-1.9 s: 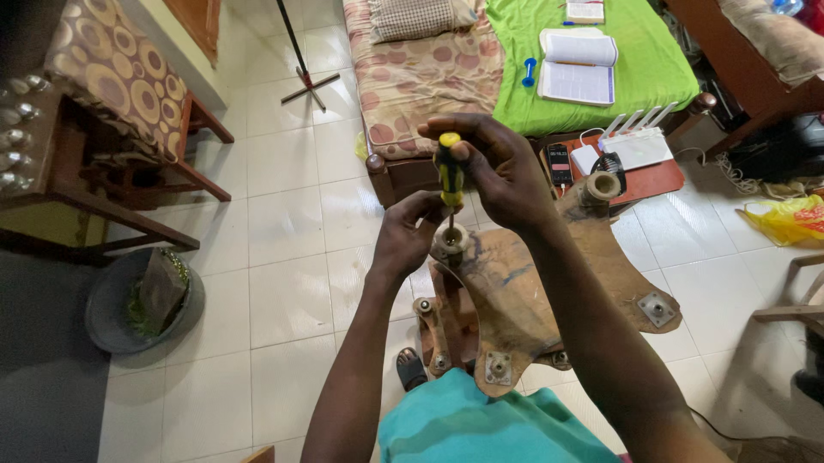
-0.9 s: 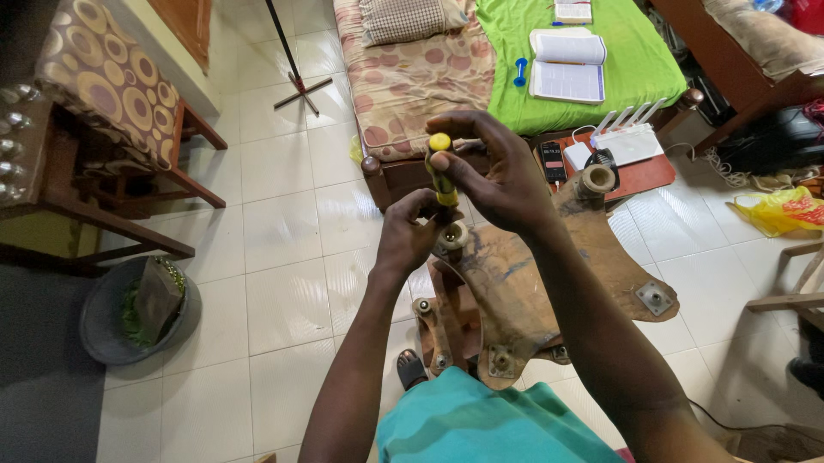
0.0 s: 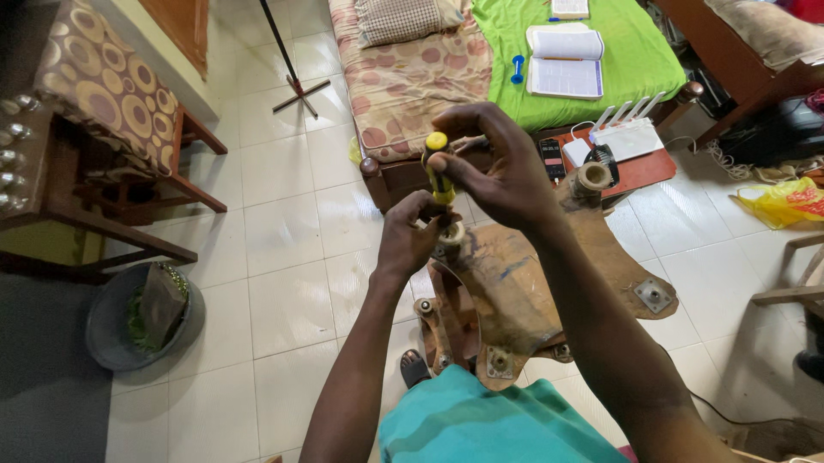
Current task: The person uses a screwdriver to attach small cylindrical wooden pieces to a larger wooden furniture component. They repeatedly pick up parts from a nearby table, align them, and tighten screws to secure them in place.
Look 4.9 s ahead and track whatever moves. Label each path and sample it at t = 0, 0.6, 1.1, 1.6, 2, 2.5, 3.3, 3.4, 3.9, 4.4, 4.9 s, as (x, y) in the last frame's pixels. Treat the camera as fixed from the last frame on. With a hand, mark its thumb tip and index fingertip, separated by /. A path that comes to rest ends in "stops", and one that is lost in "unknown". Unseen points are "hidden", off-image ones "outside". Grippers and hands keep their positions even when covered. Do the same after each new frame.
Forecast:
yellow and black screwdriver: (442, 186) (443, 182) (464, 181) (530, 175) (564, 191) (519, 226) (528, 233) stops
round tan cap: (451, 231) (447, 235) (447, 233) (449, 233) (451, 234) (450, 230) (449, 230) (449, 231) (456, 246) (454, 237) (468, 231)
left hand: (450, 217)/(447, 206) (443, 224)/(449, 208) (454, 249)/(454, 216) (457, 250)/(456, 220) (459, 255)/(454, 219) (459, 249)/(451, 215) (447, 248)/(450, 213) (451, 248)/(451, 215) (450, 268)/(449, 224) (453, 247)/(438, 223) (465, 242)/(443, 211)
right hand: (432, 160)/(439, 122) (438, 151)/(429, 116) (444, 201)/(451, 170) (513, 181)/(511, 175) (553, 185)/(548, 194) (502, 231)/(526, 223) (504, 237)/(535, 203) (505, 234)/(537, 196) (460, 246)/(458, 228) (461, 243)/(465, 226) (493, 229)/(473, 226)

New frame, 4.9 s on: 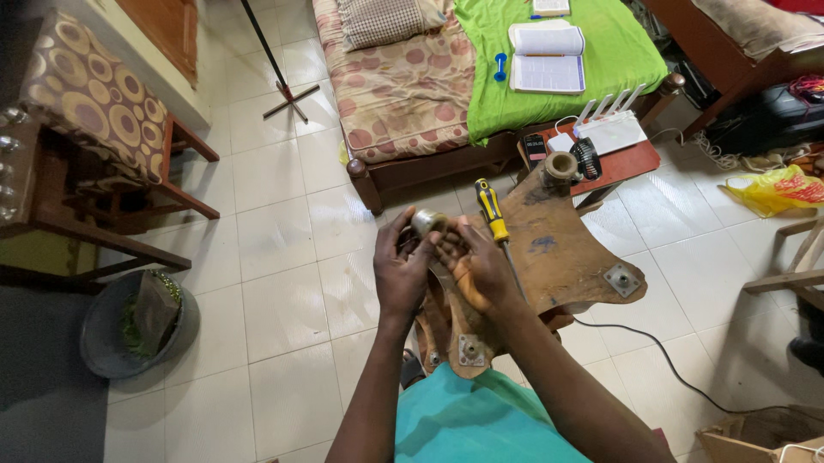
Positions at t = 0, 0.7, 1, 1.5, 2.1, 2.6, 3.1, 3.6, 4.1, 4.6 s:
silver cylindrical spacer: (424, 223) (427, 235) (419, 264) (349, 347) (231, 411) (170, 333) (113, 242) (43, 184) (15, 147) outside
round tan cap: (438, 225) (428, 227) (417, 256) (346, 341) (226, 404) (162, 326) (96, 232) (30, 172) outside outside
small metal screw: hidden hidden (452, 244) (359, 336) (230, 366) hidden hidden hidden hidden hidden
left hand: (436, 235)/(414, 206) (422, 233)/(421, 209) (410, 266)/(421, 248) (351, 344)/(338, 329) (207, 403)/(232, 384) (144, 330)/(172, 320) (78, 239)/(120, 232) (16, 172)/(50, 171) outside/(19, 135) outside/(4, 103)
right hand: (466, 223)/(447, 221) (491, 215)/(473, 212) (456, 245)/(445, 249) (364, 331)/(365, 335) (230, 364)/(233, 367) (158, 322)/(164, 307) (82, 242)/(91, 226) (24, 175)/(36, 164) (1, 121)/(12, 118) (1, 100)/(6, 98)

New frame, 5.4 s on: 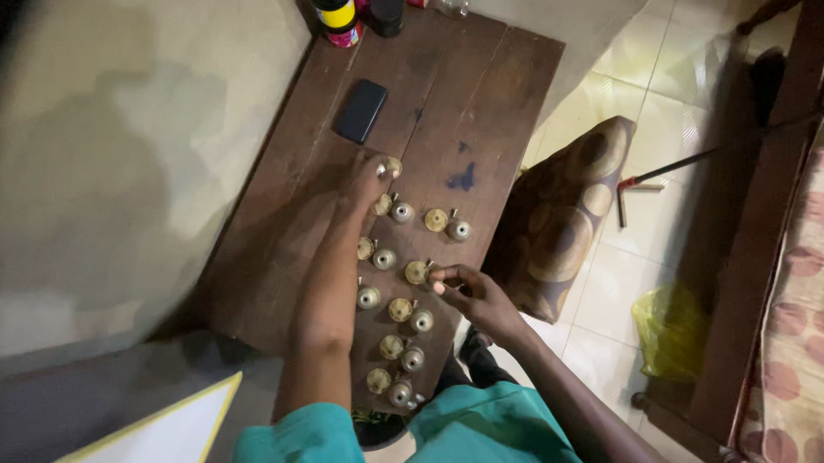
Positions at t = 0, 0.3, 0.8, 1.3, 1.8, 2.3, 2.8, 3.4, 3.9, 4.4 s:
silver cylindrical spacer: (382, 170) (385, 173) (379, 176) (371, 164) (398, 175) (401, 186) (401, 188) (400, 203) stops
round tan cap: (391, 167) (395, 167) (392, 171) (379, 184) stops
small metal screw: (431, 278) (431, 284) (431, 283) (437, 281) (449, 280) (449, 291) (454, 278) (432, 198) (395, 183) (395, 190)
left hand: (390, 172)/(385, 158) (394, 173)/(392, 159) (387, 183)/(386, 165) (384, 176)/(366, 146) (403, 189)/(406, 162) (395, 198)/(404, 175) (386, 187)/(396, 154) (394, 249)/(382, 232) (418, 270)/(404, 255) (425, 266)/(415, 250)
right hand: (437, 289)/(432, 279) (434, 292)/(433, 286) (434, 293)/(431, 286) (439, 289)/(436, 281) (455, 289)/(455, 281) (455, 294)/(453, 295) (478, 272)/(462, 279) (431, 193)/(434, 192) (397, 178)/(396, 175) (395, 189)/(393, 184)

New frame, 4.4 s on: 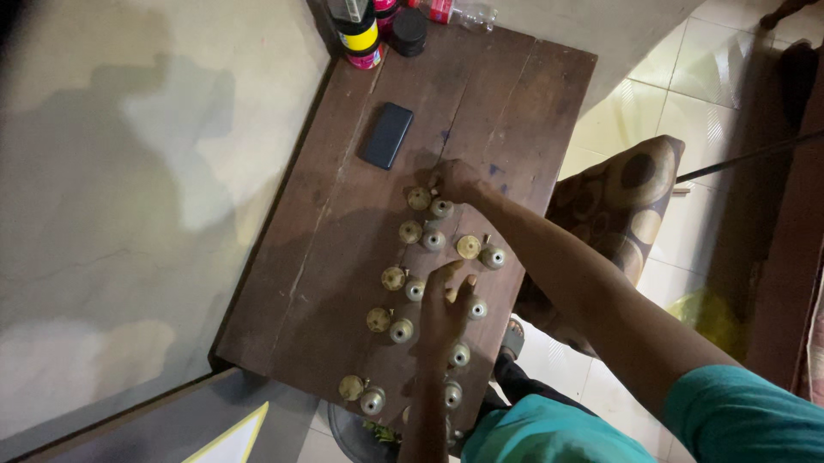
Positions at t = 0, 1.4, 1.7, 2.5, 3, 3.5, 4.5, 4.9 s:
left hand: (473, 280)/(461, 262) outside outside outside outside outside outside outside
right hand: (435, 192)/(432, 186) outside outside outside outside outside outside outside

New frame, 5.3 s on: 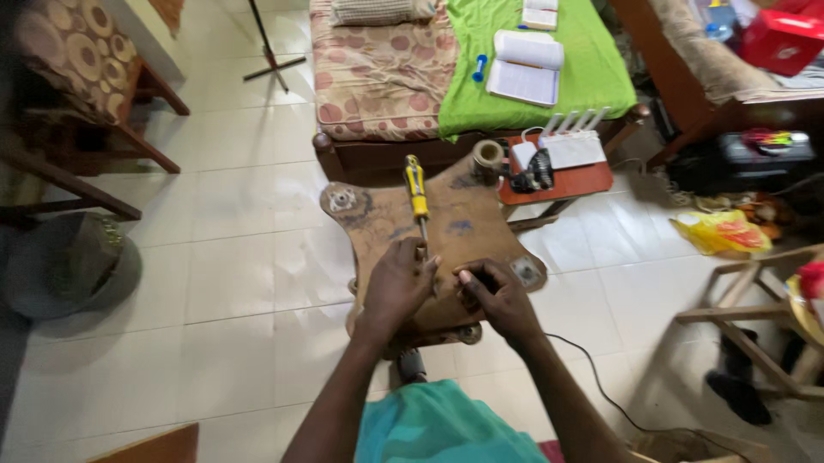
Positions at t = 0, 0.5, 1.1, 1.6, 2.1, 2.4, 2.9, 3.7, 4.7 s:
yellow and black screwdriver: (420, 206) (433, 208) (514, 206) (556, 167) (564, 81) (560, 61) (544, 66) (544, 75) (550, 78)
left hand: (438, 257)/(422, 244) (436, 235)/(424, 238) (485, 237)/(484, 229) (516, 172)/(517, 163) (535, 117)/(536, 102) (533, 107)/(531, 95) (523, 118)/(520, 104) (522, 120)/(522, 105) (523, 127)/(521, 113)
right hand: (464, 276)/(460, 276) (465, 242)/(459, 238) (518, 203)/(509, 204) (553, 183)/(561, 156) (556, 80)/(571, 56) (555, 61)/(559, 41) (541, 76)/(542, 48) (539, 85)/(541, 59) (551, 67)/(565, 28)

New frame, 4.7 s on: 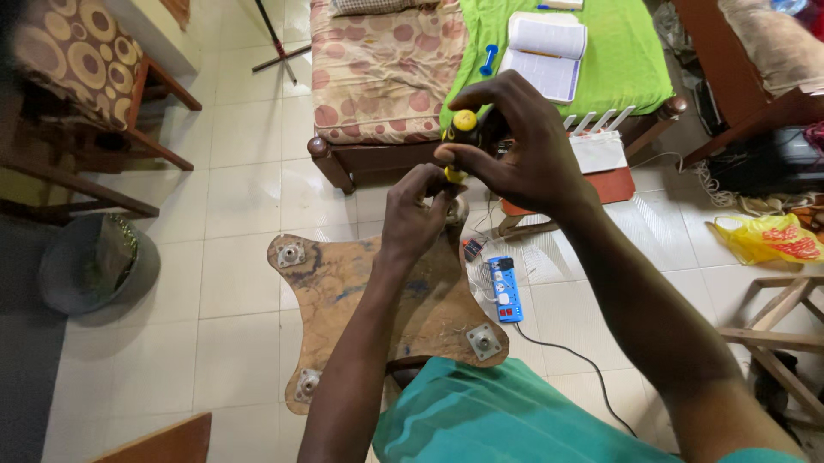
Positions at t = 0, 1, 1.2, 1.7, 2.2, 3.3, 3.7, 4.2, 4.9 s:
yellow and black screwdriver: (460, 154) (449, 166) (446, 163) (433, 154) (449, 158) (444, 159) (430, 159) (442, 155) (448, 158)
left hand: (452, 190)/(447, 176) (455, 191)/(439, 192) (455, 189)/(440, 188) (445, 169)/(438, 141) (451, 162)/(442, 126) (450, 172)/(445, 138) (465, 173)/(439, 138) (447, 167)/(437, 127) (464, 171)/(445, 134)
right hand: (441, 158)/(461, 109) (441, 167)/(434, 124) (430, 158)/(445, 123) (432, 137)/(408, 105) (442, 125)/(443, 96) (458, 146)/(422, 111) (430, 147)/(438, 110) (457, 130)/(428, 97) (449, 137)/(434, 110)

